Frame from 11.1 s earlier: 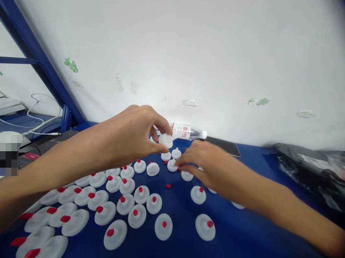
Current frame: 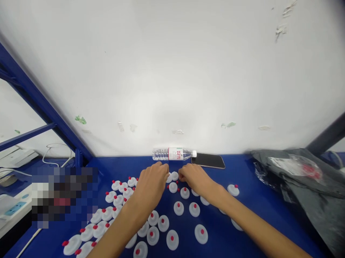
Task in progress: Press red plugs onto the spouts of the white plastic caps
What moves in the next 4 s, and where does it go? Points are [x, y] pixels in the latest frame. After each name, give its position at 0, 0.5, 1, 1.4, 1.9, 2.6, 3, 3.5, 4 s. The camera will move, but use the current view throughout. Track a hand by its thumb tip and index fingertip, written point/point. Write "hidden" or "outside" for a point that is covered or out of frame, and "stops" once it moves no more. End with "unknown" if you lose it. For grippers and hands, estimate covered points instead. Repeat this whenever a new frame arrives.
white plastic cap: [173, 163] [183, 156] [185, 145] [186, 151] [206, 158] [221, 175] [221, 175] [222, 178] [223, 179]
left hand: [165, 172]/[166, 178] [181, 151]/[182, 156] [188, 149]/[188, 139] [189, 155]/[193, 152] [182, 160]/[183, 147] [170, 180]/[176, 180] [170, 177]/[176, 180] stops
right hand: [187, 178]/[183, 183] [186, 163]/[186, 168] [187, 150]/[185, 157] [188, 145]/[185, 141] [203, 153]/[205, 157] [225, 176]/[222, 174] [225, 172]/[223, 170] [226, 176]/[224, 173] [227, 179]/[226, 175]

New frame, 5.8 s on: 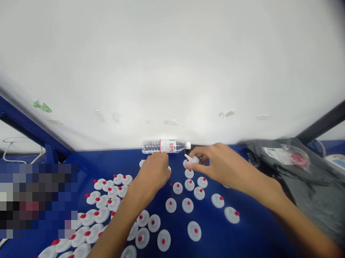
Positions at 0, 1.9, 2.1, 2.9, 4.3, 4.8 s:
white plastic cap: [193, 161] [212, 169] stops
white plastic cap: hidden hidden [168, 170] [172, 161] [185, 152] [202, 170]
small red plug: hidden hidden hidden hidden [188, 145] [197, 157]
right hand: [187, 164]/[190, 160] [173, 176]/[173, 181] [170, 185]/[170, 188] [183, 159]/[176, 159] [190, 149]/[187, 150] [208, 167]/[204, 171]

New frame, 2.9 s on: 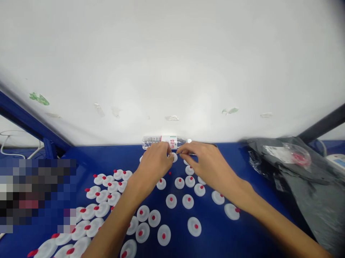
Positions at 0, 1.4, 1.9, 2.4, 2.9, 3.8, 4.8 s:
white plastic cap: [173, 157] [188, 148] [203, 167] stops
white plastic cap: hidden hidden [154, 164] [154, 164] [163, 160] [191, 149] [168, 167]
small red plug: hidden [191, 141] [199, 154] [206, 163] [206, 163] hidden hidden
left hand: [170, 154]/[170, 156] [186, 147]/[183, 137] [178, 171]/[174, 169] [155, 152]/[155, 156] [157, 161]/[160, 163] [188, 144]/[190, 144] [163, 166]/[169, 160]
right hand: [185, 155]/[177, 156] [192, 145]/[189, 146] [209, 164]/[205, 168] [200, 150]/[202, 153] [196, 148]/[198, 155] [184, 155]/[181, 153] [189, 148]/[184, 138]

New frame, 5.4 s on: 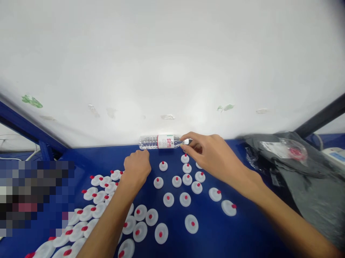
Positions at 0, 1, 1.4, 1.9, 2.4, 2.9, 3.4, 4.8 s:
white plastic cap: hidden hidden [180, 149] [181, 148] [174, 152] [154, 172] hidden [149, 177]
group of white caps with red plugs: [99, 211] [99, 211] [99, 211] [99, 211] [99, 211] [99, 211] [99, 211] [92, 236]
small red plug: hidden hidden [172, 135] [176, 137] hidden hidden hidden [149, 172]
left hand: [150, 162]/[146, 160] [146, 153]/[150, 155] [176, 139]/[174, 139] [180, 137]/[179, 139] [175, 143]/[175, 142] [147, 166]/[154, 166] [162, 168]/[159, 162] [71, 235]/[66, 212]
right hand: [184, 146]/[180, 144] [183, 146]/[179, 144] [172, 158]/[170, 154] [172, 155]/[169, 150] [171, 161]/[168, 144] [185, 142]/[180, 139] [182, 146]/[178, 143] unknown

